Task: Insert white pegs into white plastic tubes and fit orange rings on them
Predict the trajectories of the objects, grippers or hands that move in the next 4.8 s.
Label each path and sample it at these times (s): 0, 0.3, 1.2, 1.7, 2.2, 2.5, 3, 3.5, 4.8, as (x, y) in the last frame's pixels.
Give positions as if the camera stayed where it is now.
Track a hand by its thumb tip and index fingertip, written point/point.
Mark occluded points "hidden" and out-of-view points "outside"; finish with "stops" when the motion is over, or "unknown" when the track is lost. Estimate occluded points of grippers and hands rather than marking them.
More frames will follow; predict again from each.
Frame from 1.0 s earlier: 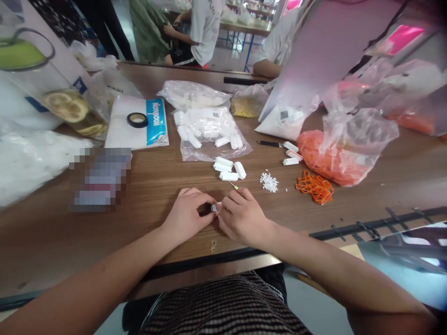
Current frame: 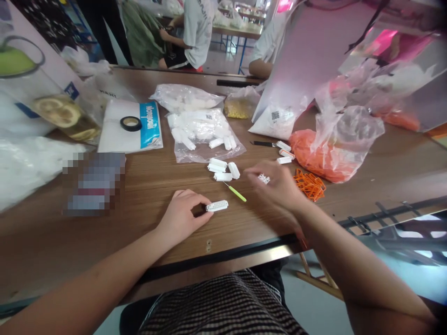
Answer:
right hand: (251, 176)/(244, 176) (262, 169)/(261, 170) (263, 167)/(260, 168) (264, 168)/(263, 170) (265, 167)/(264, 169) (237, 186)/(238, 189) (217, 205)/(217, 207) (215, 205)/(215, 210) (261, 168)/(260, 169)

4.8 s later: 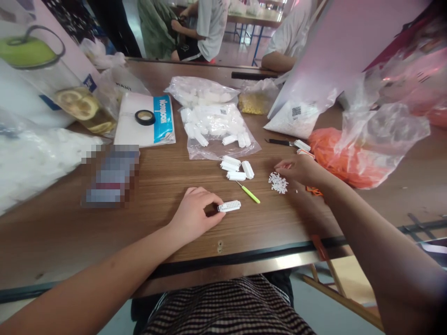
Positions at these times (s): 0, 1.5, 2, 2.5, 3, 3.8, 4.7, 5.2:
right hand: (278, 169)/(276, 170) (277, 170)/(275, 173) (280, 173)/(280, 174) (281, 170)/(281, 172) (234, 201)/(234, 205) (231, 203)/(231, 207) (229, 213)/(228, 211) (231, 213)/(227, 210)

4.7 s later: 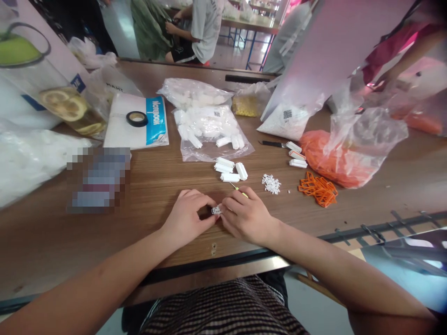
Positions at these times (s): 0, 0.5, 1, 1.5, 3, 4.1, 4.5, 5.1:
right hand: (222, 215)/(222, 213) (225, 216)/(221, 213) (228, 211)/(223, 211) (224, 211)/(223, 211) (296, 193)/(289, 191) (241, 200)/(241, 204) (226, 204)/(226, 209) (228, 210)/(224, 212)

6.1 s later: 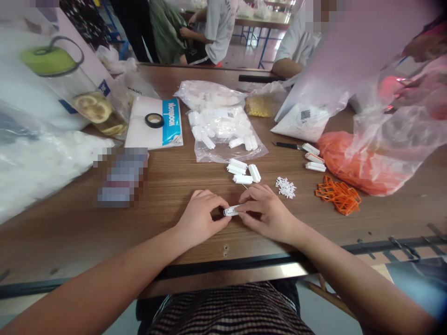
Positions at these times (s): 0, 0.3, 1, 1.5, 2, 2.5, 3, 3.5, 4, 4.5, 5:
right hand: (243, 211)/(236, 212) (290, 177)/(288, 178) (288, 179)/(289, 181) (292, 179)/(290, 181) (296, 175)/(292, 174) (290, 173)/(293, 177) (288, 175)/(289, 178) (240, 206)/(241, 210) (239, 207)/(240, 212) (245, 209)/(240, 211) (242, 212)/(237, 214)

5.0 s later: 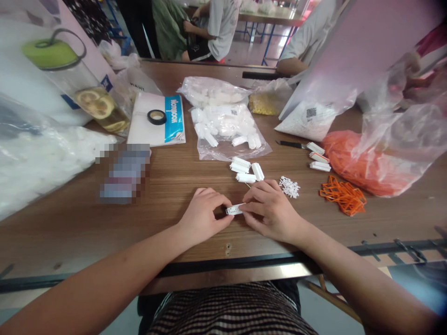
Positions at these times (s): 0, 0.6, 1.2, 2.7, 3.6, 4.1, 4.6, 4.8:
right hand: (245, 211)/(240, 213) (247, 211)/(241, 213) (244, 212)/(239, 215) (303, 188)/(310, 195) (303, 187)/(303, 190) (296, 186)/(300, 189) (245, 205)/(246, 208) (244, 205)/(245, 209)

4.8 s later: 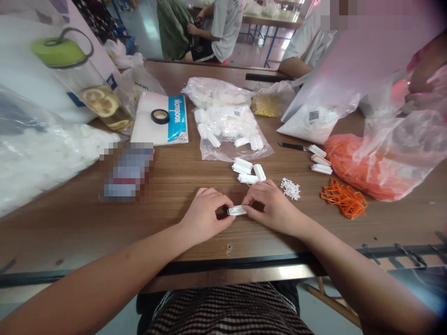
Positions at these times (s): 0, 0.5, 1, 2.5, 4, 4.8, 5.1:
right hand: (246, 205)/(247, 210) (252, 209)/(247, 212) (250, 211)/(246, 214) (249, 211)/(245, 214) (305, 184)/(304, 189) (304, 187)/(304, 190) (308, 185)/(305, 187)

